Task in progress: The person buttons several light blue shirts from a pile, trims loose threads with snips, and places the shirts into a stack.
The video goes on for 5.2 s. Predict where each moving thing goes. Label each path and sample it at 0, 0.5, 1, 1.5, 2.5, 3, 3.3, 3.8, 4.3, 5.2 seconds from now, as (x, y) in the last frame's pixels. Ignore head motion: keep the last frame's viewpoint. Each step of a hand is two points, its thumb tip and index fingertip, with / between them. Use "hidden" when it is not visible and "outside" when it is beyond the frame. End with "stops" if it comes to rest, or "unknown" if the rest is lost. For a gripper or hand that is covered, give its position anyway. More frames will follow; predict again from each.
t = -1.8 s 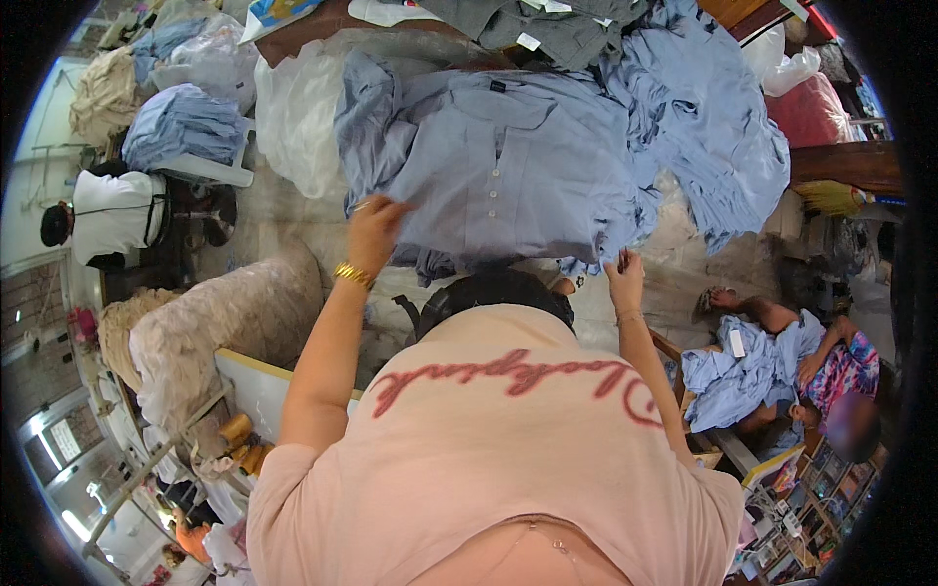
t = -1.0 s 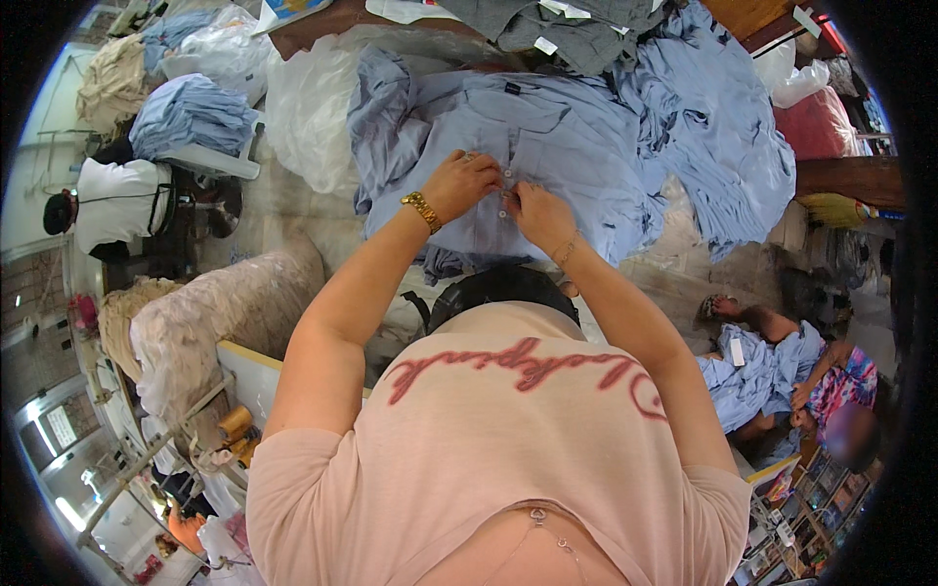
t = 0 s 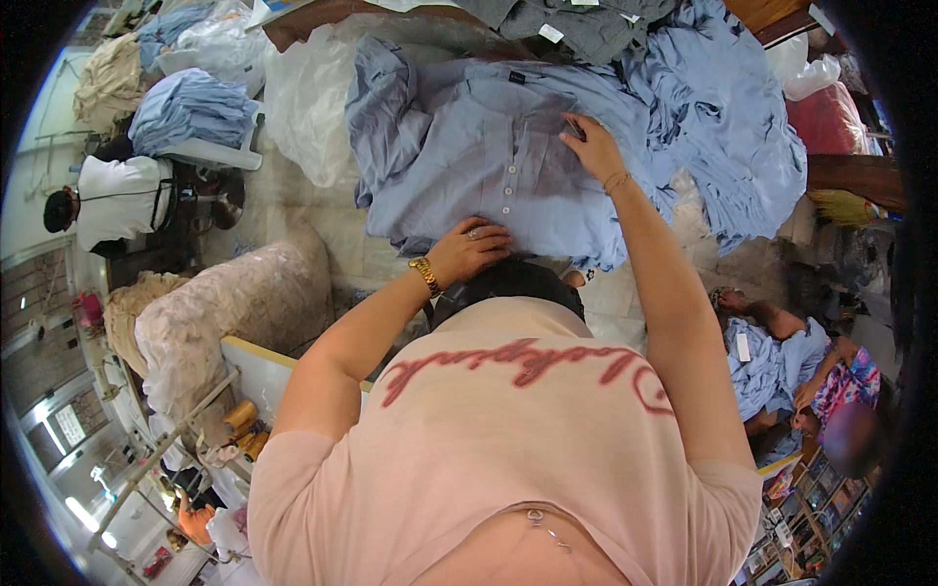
light blue button shirt: (509, 155) (509, 155) (507, 157) (514, 158) (769, 238) (838, 76) (747, 100) (732, 108) stops
small thread snips: (576, 129) (595, 130) (608, 283) (657, 266) (881, 390) hidden hidden hidden hidden hidden
left hand: (488, 259)/(509, 252) (469, 266)/(482, 255) (375, 211)/(369, 210) (357, 187)/(365, 190) (759, 25)/outside unknown
right hand: (566, 136)/(567, 119) (591, 135)/(593, 125) (615, 256)/(611, 252) (646, 257)/(648, 260) unknown

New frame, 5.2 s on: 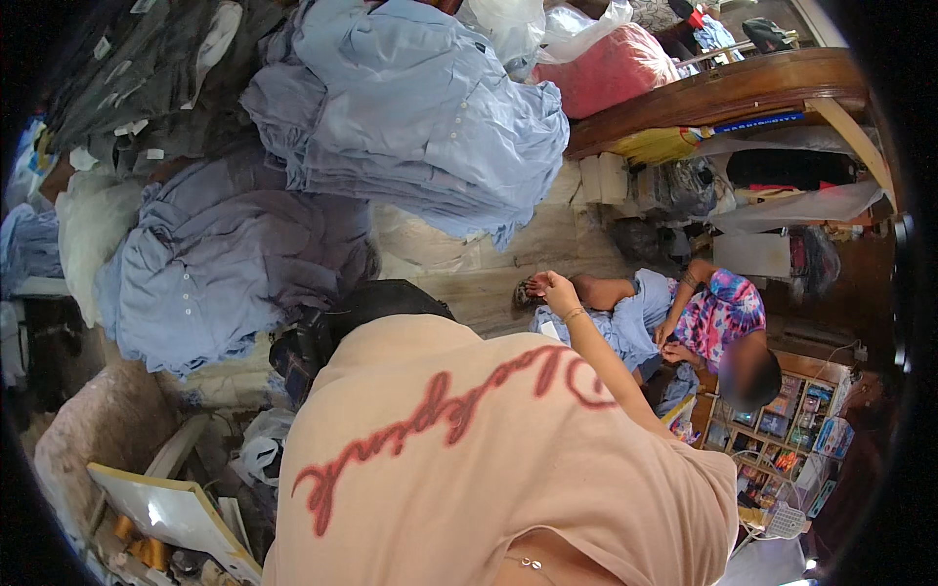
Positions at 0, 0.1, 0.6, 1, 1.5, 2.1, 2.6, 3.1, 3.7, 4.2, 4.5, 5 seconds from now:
light blue button shirt: (223, 267) (223, 267) (223, 267) (223, 267) (223, 267) (223, 267) (223, 267) (223, 267) (223, 267) (223, 267) (144, 305) (146, 303)
small thread snips: hidden hidden (599, 194) (265, 294) hidden hidden hidden hidden hidden (229, 310) (212, 314) (209, 311)
left hand: (393, 550)/(510, 569) (396, 548)/(521, 567) outside (294, 368)/(202, 221) (170, 388)/(173, 370) (159, 425)/(161, 422) (207, 443)/(209, 446) (228, 441)/(232, 449) (174, 323)/(179, 290) (187, 314)/(185, 307) (185, 314)/(184, 309) (181, 300)/(184, 295)
right hand: (546, 285)/(537, 279) (549, 287)/(540, 280) (613, 151)/(597, 138) (267, 337)/(269, 301) (81, 457)/(73, 426) unknown

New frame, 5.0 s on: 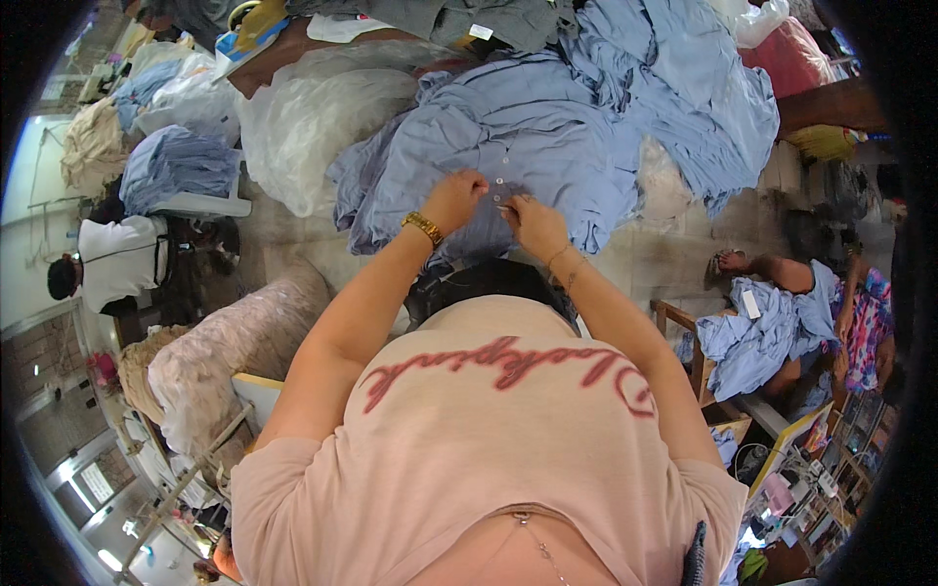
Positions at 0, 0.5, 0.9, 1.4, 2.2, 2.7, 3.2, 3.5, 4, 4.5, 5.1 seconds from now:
small thread snips: (507, 207) (526, 220) (520, 196) (514, 190) (537, 176) (517, 165) (519, 174) (526, 194) (513, 190) (507, 184) (586, 227)
left hand: (482, 188)/(481, 184) (491, 188)/(497, 186) (493, 169)/(493, 166) (451, 143)/(451, 137) (477, 162)/(487, 156) (502, 148)/(500, 146) (481, 131)/(480, 128) (493, 189)/(487, 184) (484, 185)/(480, 180) (480, 168)/(477, 167) (335, 137)/(339, 138)
right hand: (506, 214)/(514, 207) (519, 226)/(528, 220) (515, 204)/(527, 196) (515, 196)/(525, 188) (528, 173)/(532, 172) (512, 169)/(523, 167) (518, 181)/(529, 177) (524, 198)/(532, 189) (514, 195)/(524, 191) (509, 188)/(523, 187) (586, 221)/(584, 219)

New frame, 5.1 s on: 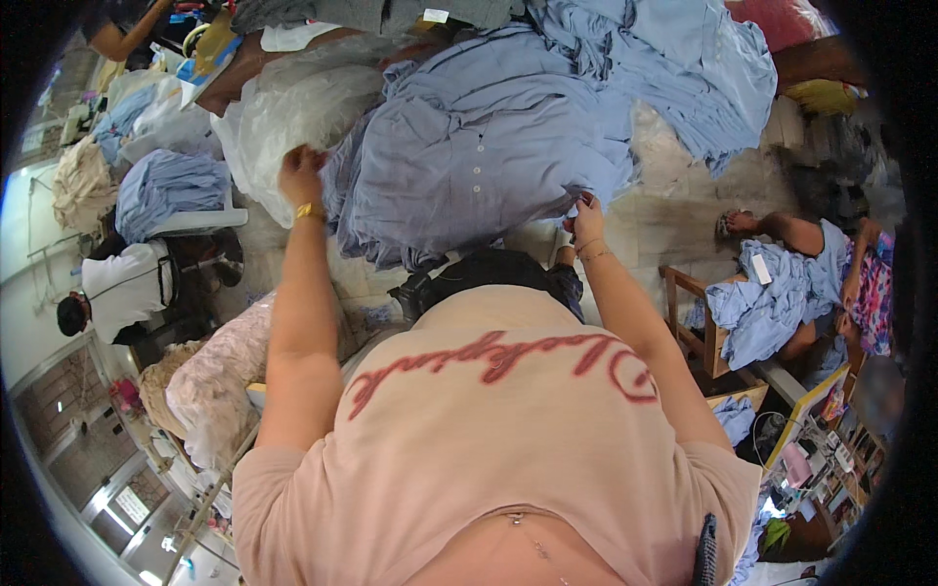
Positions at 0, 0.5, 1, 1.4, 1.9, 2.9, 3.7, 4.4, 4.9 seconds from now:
light blue button shirt: (481, 154) (478, 150) (464, 145) (464, 162) (375, 0) (481, 118) (450, 150) (403, 135) (312, 25)
small thread snips: (580, 202) (581, 211) (595, 185) (606, 163) (782, 48) (788, 25) (664, 216) (850, 106) (797, 62)
left hand: (305, 147)/(310, 146) (349, 218)/(354, 227) (313, 203)/(323, 187) (312, 197)/(329, 178) (69, 165)/(82, 130) (127, 185)/(138, 183) (290, 258)/(297, 255) (81, 236)/(72, 200) (101, 246)/(90, 220)
right hand: (579, 197)/(577, 194) (582, 190)/(580, 198) (607, 93)/(604, 87) (612, 137)/(610, 141) outside unknown

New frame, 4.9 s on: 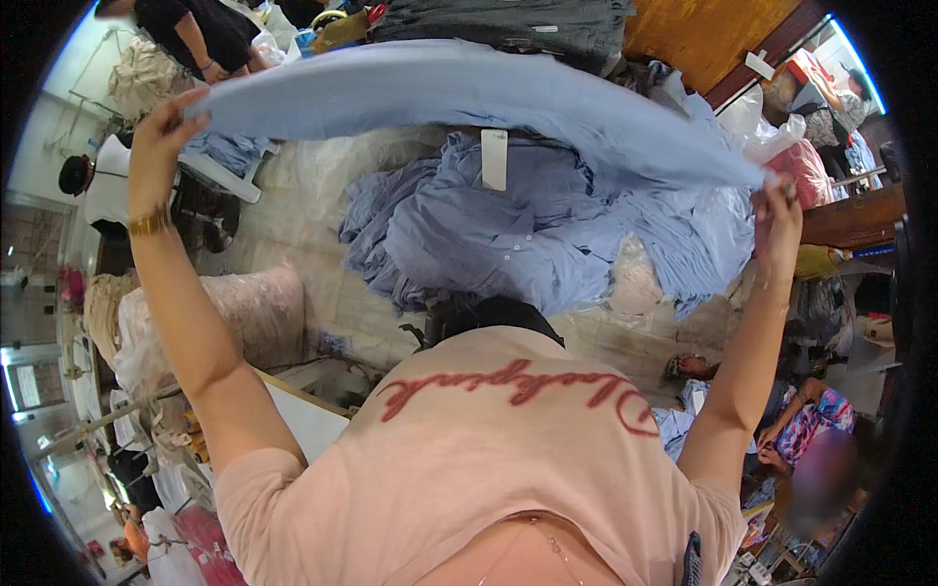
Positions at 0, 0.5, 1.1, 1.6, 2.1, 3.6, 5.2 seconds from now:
light blue button shirt: (476, 88) (466, 223) (465, 226) (467, 225) (466, 219) (469, 218) (487, 76)
small thread snips: (761, 214) (613, 323) hidden hidden (604, 352) hidden (804, 230)
left hand: (204, 115)/(206, 89) (316, 293)/(318, 285) (320, 292)/(322, 283) (319, 286)/(320, 281) (314, 265)/(314, 261) (405, 187)/(400, 189) (308, 4)/outside
right hand: (769, 180)/(776, 182) (614, 303)/(619, 301) (594, 329)/(600, 325) (599, 331)/(606, 332) (606, 331)/(610, 331) (607, 324)/(613, 325) (825, 193)/(827, 188)

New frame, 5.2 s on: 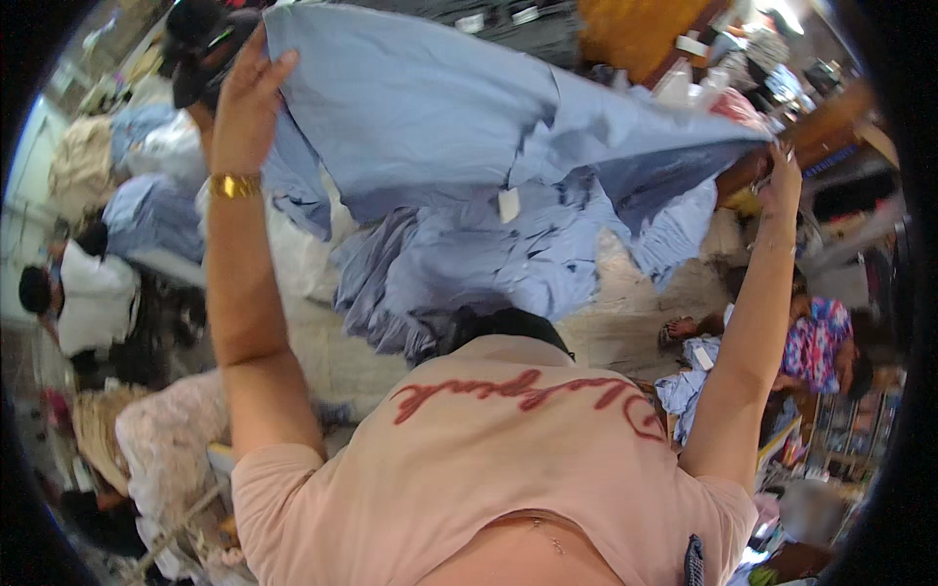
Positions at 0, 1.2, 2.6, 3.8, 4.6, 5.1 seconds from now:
light blue button shirt: (484, 117) (781, 260) (759, 142) (661, 169) stops
light blue button shirt: (491, 261) (491, 261) (491, 261) (472, 242) stops
small thread snips: (762, 182) hidden hidden (548, 162) (574, 287) (655, 198)
left hand: (285, 59)/(274, 32) (657, 119)/(655, 108) (609, 135)/(615, 122) (344, 284)/(333, 283) (358, 286)/(387, 283) (235, 181)/(261, 173)
right hand: (772, 146)/(773, 140) (828, 319)/(829, 314) (684, 234)/(680, 230) (554, 180)/(552, 156) (578, 261)/(580, 271) (659, 197)/(657, 196)

